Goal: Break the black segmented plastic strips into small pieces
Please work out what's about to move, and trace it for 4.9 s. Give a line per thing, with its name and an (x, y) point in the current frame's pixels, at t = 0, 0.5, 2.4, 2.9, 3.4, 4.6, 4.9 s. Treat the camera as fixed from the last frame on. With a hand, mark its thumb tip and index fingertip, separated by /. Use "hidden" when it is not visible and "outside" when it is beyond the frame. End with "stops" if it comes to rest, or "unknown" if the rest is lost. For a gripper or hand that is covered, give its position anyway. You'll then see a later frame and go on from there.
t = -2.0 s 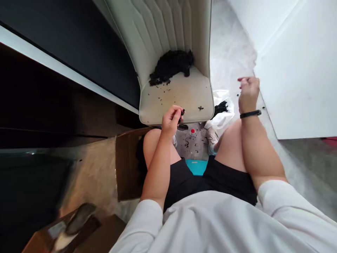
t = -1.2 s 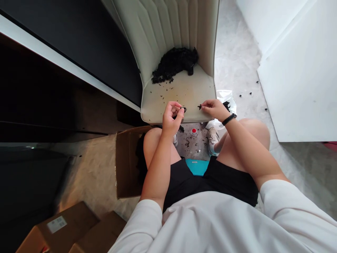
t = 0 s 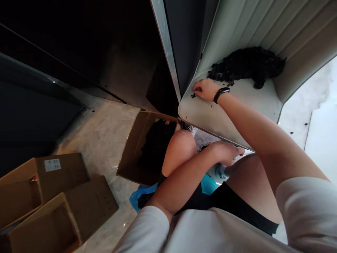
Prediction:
left hand: (234, 163)/(240, 157) (254, 140)/(253, 135) (237, 88)/(233, 90) (235, 83)/(227, 90) (230, 107)/(219, 98) (229, 71)/(231, 58) (224, 60)/(235, 61)
right hand: (195, 93)/(193, 92) (253, 99)/(245, 112) (238, 105)/(244, 101) unknown

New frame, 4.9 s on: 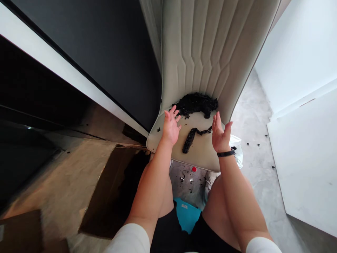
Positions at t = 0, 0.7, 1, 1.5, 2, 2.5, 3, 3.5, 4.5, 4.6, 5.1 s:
black segmented plastic strip: (192, 134) (192, 134) (192, 134) (192, 134) (192, 134) (192, 134) (192, 134) (192, 134) (196, 137) (196, 136) (199, 133)
left hand: (164, 107)/(178, 104) (170, 112)/(176, 104) (161, 107)/(180, 100) (167, 108)/(181, 101) (160, 110)/(174, 105) (160, 113)/(178, 110) (168, 112)/(185, 116) (158, 112)/(173, 110) (198, 125)/(201, 122) (199, 124)/(204, 125) (198, 123)/(193, 132)
right hand: (230, 122)/(217, 112) (227, 122)/(213, 111) (203, 128)/(208, 111) (183, 139)/(182, 121) (180, 133)/(179, 119) (183, 129)/(183, 115) (184, 128)/(186, 112) (193, 126)/(188, 123) (203, 126)/(202, 132) (204, 126)/(203, 132) (210, 121)/(207, 131)

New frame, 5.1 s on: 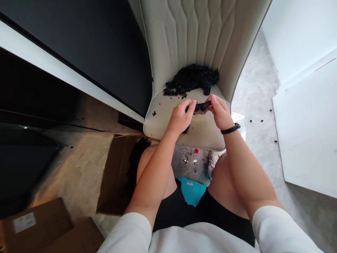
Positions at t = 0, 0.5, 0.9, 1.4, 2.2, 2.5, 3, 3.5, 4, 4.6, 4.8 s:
black segmented plastic strip: (199, 108) (197, 107) (196, 108) (196, 108) (193, 115) (190, 116) (193, 109) (196, 114) (199, 114) (192, 112) (193, 111)
left hand: (197, 100)/(193, 111) (195, 100)/(194, 106) (197, 99)/(191, 111) (196, 99)/(190, 113) (197, 109)/(185, 120) (193, 109)/(187, 123) (194, 102)/(190, 113) (200, 103)/(191, 117) (202, 104)/(197, 118) (204, 107)/(196, 118) (207, 109)/(198, 118)
right hand: (212, 95)/(209, 108) (201, 101)/(200, 107) (198, 104)/(197, 109) (199, 104)/(196, 109) (201, 111)/(197, 112) (203, 110)/(199, 110) (199, 106)/(199, 106) (199, 104)/(195, 117) (203, 103)/(203, 116) (200, 102)/(204, 116) (199, 104)/(204, 117)

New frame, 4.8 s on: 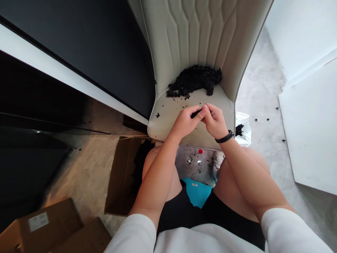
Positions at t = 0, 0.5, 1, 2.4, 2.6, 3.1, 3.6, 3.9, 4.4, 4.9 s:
black segmented plastic strip: (197, 113) (200, 115) (196, 117) hidden hidden (200, 116) stops
left hand: (210, 109)/(201, 119) (204, 106)/(198, 115) (199, 107)/(196, 119) (223, 136)/(223, 121) (199, 109)/(195, 107) (197, 110)/(191, 119) (205, 112)/(191, 120) (201, 111)/(193, 121) (199, 107)/(193, 118) (199, 107)/(191, 118)
right hand: (202, 105)/(208, 118) (202, 105)/(205, 117) (195, 115)/(197, 119) unknown

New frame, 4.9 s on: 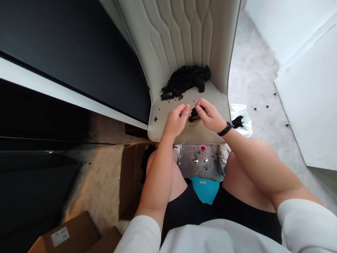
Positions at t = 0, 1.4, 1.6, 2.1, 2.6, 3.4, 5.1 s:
left hand: (189, 104)/(185, 117) (196, 122)/(196, 119) (192, 116)/(195, 109) (198, 117)/(200, 101) (191, 121)/(192, 111) (181, 104)/(176, 99) (196, 118)/(197, 106)
right hand: (196, 105)/(198, 111) (199, 96)/(202, 103) (197, 99)/(198, 106) (204, 99)/(206, 104) (205, 125)/(206, 126) (202, 125)/(205, 125) unknown

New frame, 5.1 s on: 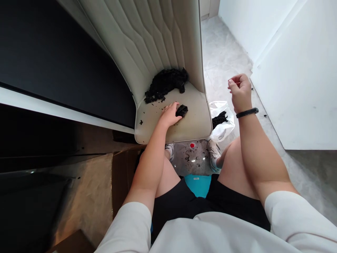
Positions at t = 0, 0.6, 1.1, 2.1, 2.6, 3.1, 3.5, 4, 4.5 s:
black segmented plastic strip: (181, 111) (181, 111) (178, 109) (186, 104) (183, 106) (185, 107) (186, 107) (184, 108) (181, 104)
left hand: (180, 117)/(180, 106) (179, 112)/(179, 108) (177, 110)/(182, 99) (173, 101)/(172, 95) (174, 100)/(172, 95) (176, 101)/(174, 97) (179, 103)/(177, 99) (175, 101)/(177, 101) (177, 102)/(174, 102)

